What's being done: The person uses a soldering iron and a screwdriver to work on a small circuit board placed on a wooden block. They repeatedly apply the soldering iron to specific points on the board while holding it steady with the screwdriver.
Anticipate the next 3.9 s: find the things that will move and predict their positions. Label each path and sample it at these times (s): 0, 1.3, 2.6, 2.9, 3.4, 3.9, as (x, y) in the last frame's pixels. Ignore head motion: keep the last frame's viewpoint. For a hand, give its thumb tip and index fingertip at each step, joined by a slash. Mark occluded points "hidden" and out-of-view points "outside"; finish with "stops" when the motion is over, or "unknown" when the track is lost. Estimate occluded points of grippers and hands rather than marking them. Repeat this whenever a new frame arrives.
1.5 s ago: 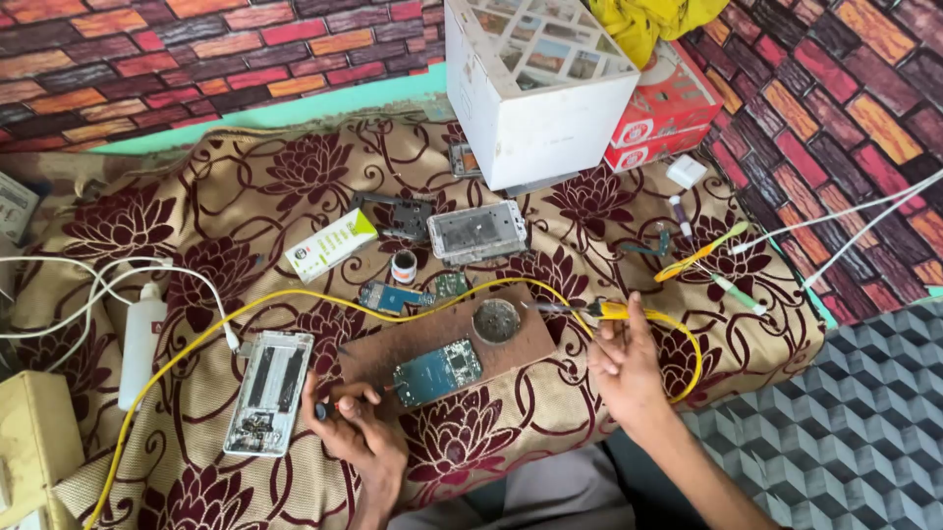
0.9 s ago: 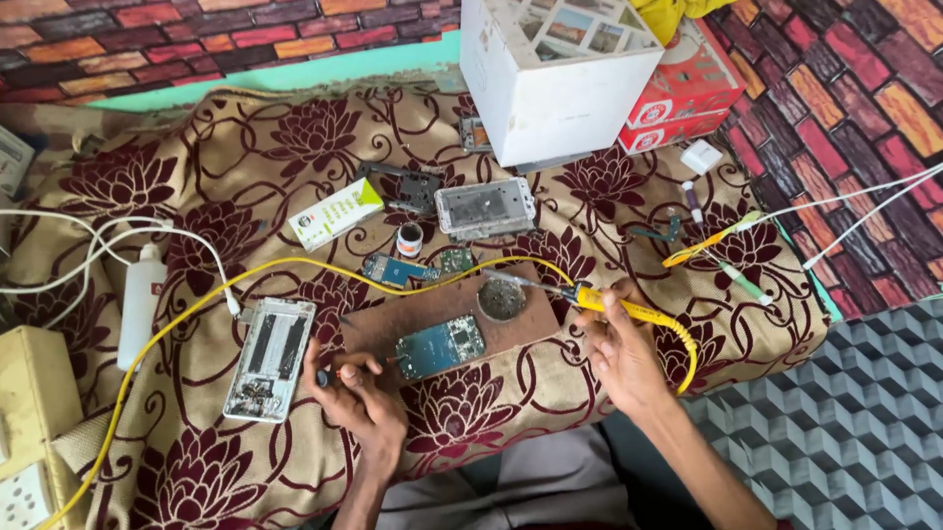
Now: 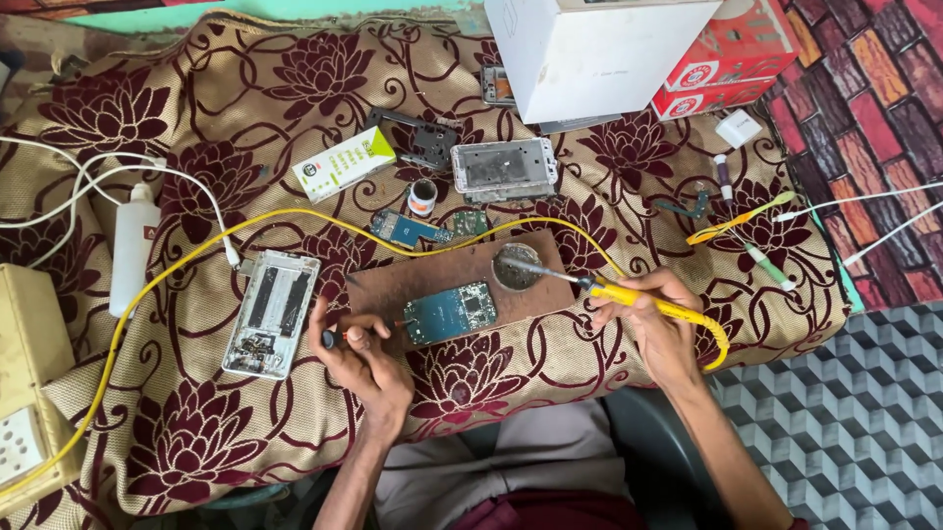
yellow soldering iron: (613, 291) (597, 312) (610, 292) (637, 279) (590, 307) (596, 313)
small screwdriver with dark cap: (339, 336) (345, 334) (347, 339) (348, 345) stops
left hand: (351, 332)/(321, 301) (356, 330)/(327, 300) (359, 338)/(332, 304) (356, 338)/(333, 307) (371, 339)/(353, 314) (367, 342)/(345, 316)
right hand: (642, 298)/(624, 287) (593, 318)/(594, 306) (609, 298)/(610, 288) (656, 280)/(627, 265) (612, 297)/(589, 296) (623, 306)/(607, 305)

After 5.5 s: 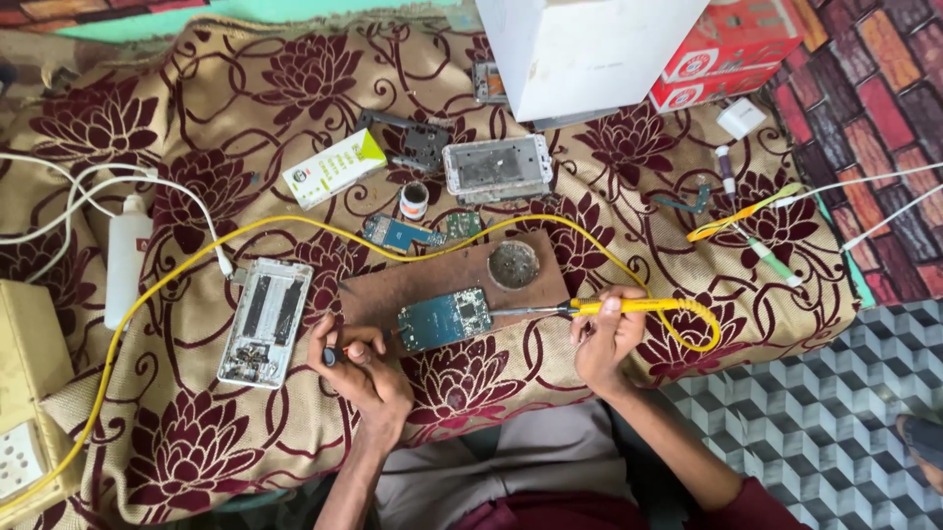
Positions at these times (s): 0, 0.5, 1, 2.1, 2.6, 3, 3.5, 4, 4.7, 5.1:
yellow soldering iron: (586, 308) (589, 304) (596, 303) (588, 301) (586, 303) (590, 302) (581, 299) (585, 299) (596, 273) (593, 271)
right hand: (613, 301)/(599, 299) (612, 300)/(600, 297) (620, 305)/(607, 297) (612, 298)/(598, 296) (614, 296)/(600, 296) (619, 295)/(604, 294) (603, 296)/(592, 295) (614, 294)/(603, 289) (617, 275)/(611, 271) (611, 263)/(605, 270)

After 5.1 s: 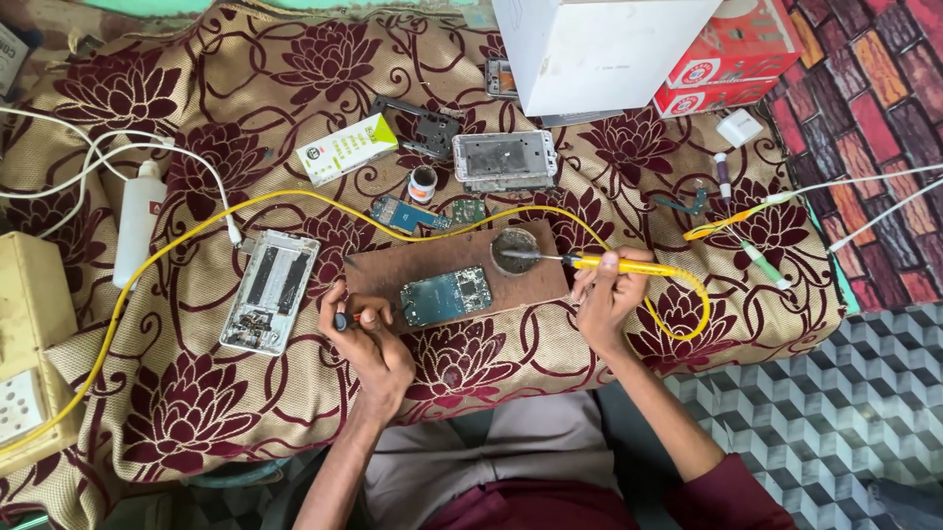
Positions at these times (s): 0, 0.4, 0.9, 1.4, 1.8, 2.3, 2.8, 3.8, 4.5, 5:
yellow soldering iron: (592, 262) (596, 259) (604, 262) (609, 251) (634, 259) (760, 254) (791, 244) (582, 293) stops
small screwdriver with dark cap: (351, 318) (350, 318) (354, 317) (358, 315) (360, 316) (370, 321) (367, 321) (353, 310) stops
right hand: (610, 254)/(604, 262) (609, 254)/(603, 260) (622, 252)/(615, 257) (623, 246)/(617, 249) (669, 252)/(647, 258) (824, 254)/(777, 243) (861, 250)/(819, 248) (607, 295)/(602, 289) (614, 291)/(602, 287) (612, 287)/(604, 283)

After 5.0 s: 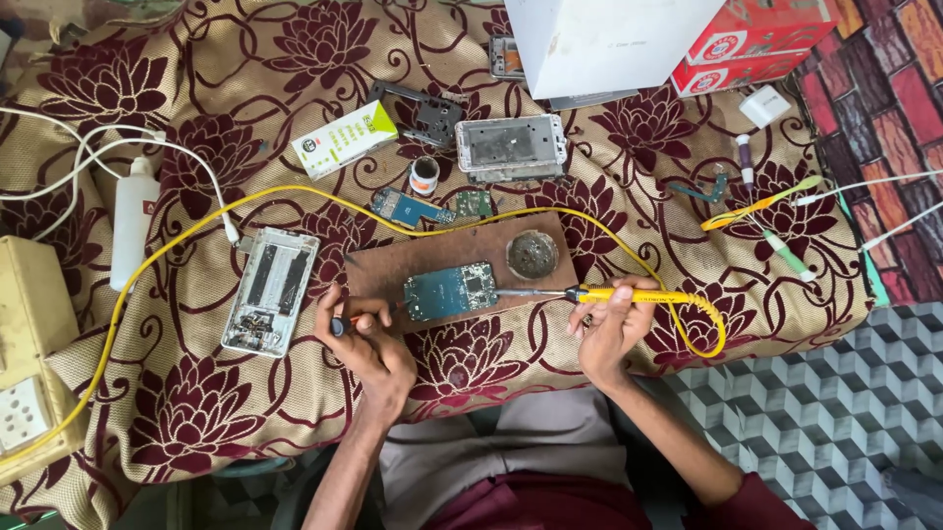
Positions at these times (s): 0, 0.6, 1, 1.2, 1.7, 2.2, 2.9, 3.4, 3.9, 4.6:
yellow soldering iron: (594, 294) (591, 292) (587, 295) (586, 296) (584, 296) (587, 298) (584, 302) (551, 268) (520, 229) (526, 226)
right hand: (624, 291)/(616, 286) (623, 290)/(613, 285) (617, 293)/(607, 288) (614, 292)/(602, 290) (612, 293)/(601, 290) (614, 294)/(606, 292) (606, 298)/(603, 301) (544, 254)/(555, 259) (504, 219)/(514, 215) (511, 221)/(528, 231)

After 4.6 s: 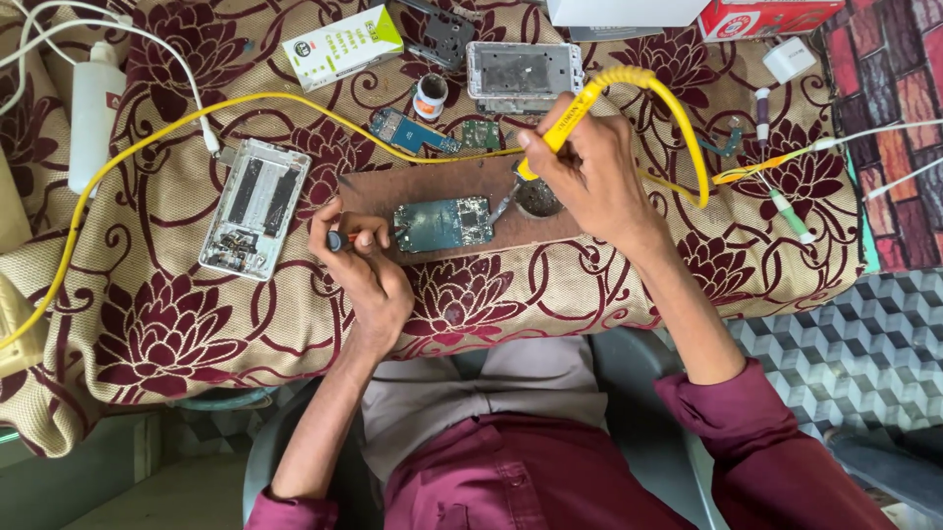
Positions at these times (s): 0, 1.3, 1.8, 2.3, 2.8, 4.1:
yellow soldering iron: (545, 146) (580, 182) (578, 215) (581, 214) (589, 213) (612, 236)
small screwdriver with dark cap: (346, 238) (365, 244) (365, 245) (352, 241) (344, 237) (334, 237)
left hand: (360, 230)/(338, 203) (378, 235)/(351, 205) (377, 242)/(359, 209) (366, 226)/(348, 202) (359, 227)/(339, 200) (337, 233)/(327, 208)
right hand: (529, 139)/(546, 152) (580, 160)/(588, 175) (572, 208)/(583, 206) (573, 211)/(581, 204) (593, 206)/(598, 204) (629, 245)/(630, 229)

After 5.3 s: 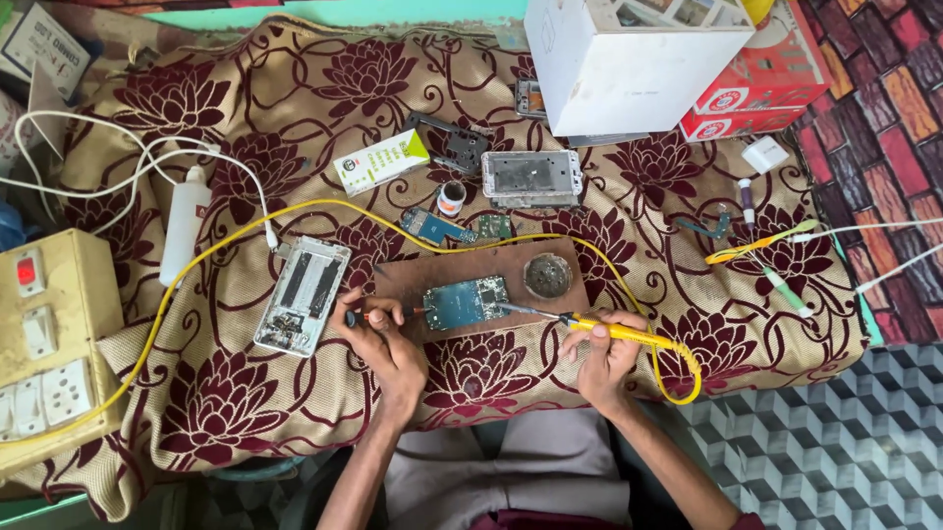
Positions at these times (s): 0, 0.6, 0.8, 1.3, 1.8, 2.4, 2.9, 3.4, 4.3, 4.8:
yellow soldering iron: (588, 325) (584, 320) (580, 315) (564, 269) (570, 279) (582, 291) (596, 314) (592, 313) (582, 287) (587, 283)
left hand: (373, 313)/(360, 291) (371, 309)/(359, 292) (372, 310)/(359, 291) (377, 311)/(364, 291) (373, 310)/(366, 291) (373, 311)/(366, 292) (371, 312)/(363, 294) (374, 313)/(366, 299) (379, 313)/(374, 305) (378, 313)/(374, 305)
right hand: (600, 331)/(601, 323) (592, 320)/(595, 319) (583, 310)/(590, 312) (552, 269)/(564, 270) (556, 273)/(570, 278) (584, 278)/(587, 296) (615, 306)/(604, 309) (604, 300)/(596, 310) (580, 271)/(591, 293) (586, 266)/(593, 294)

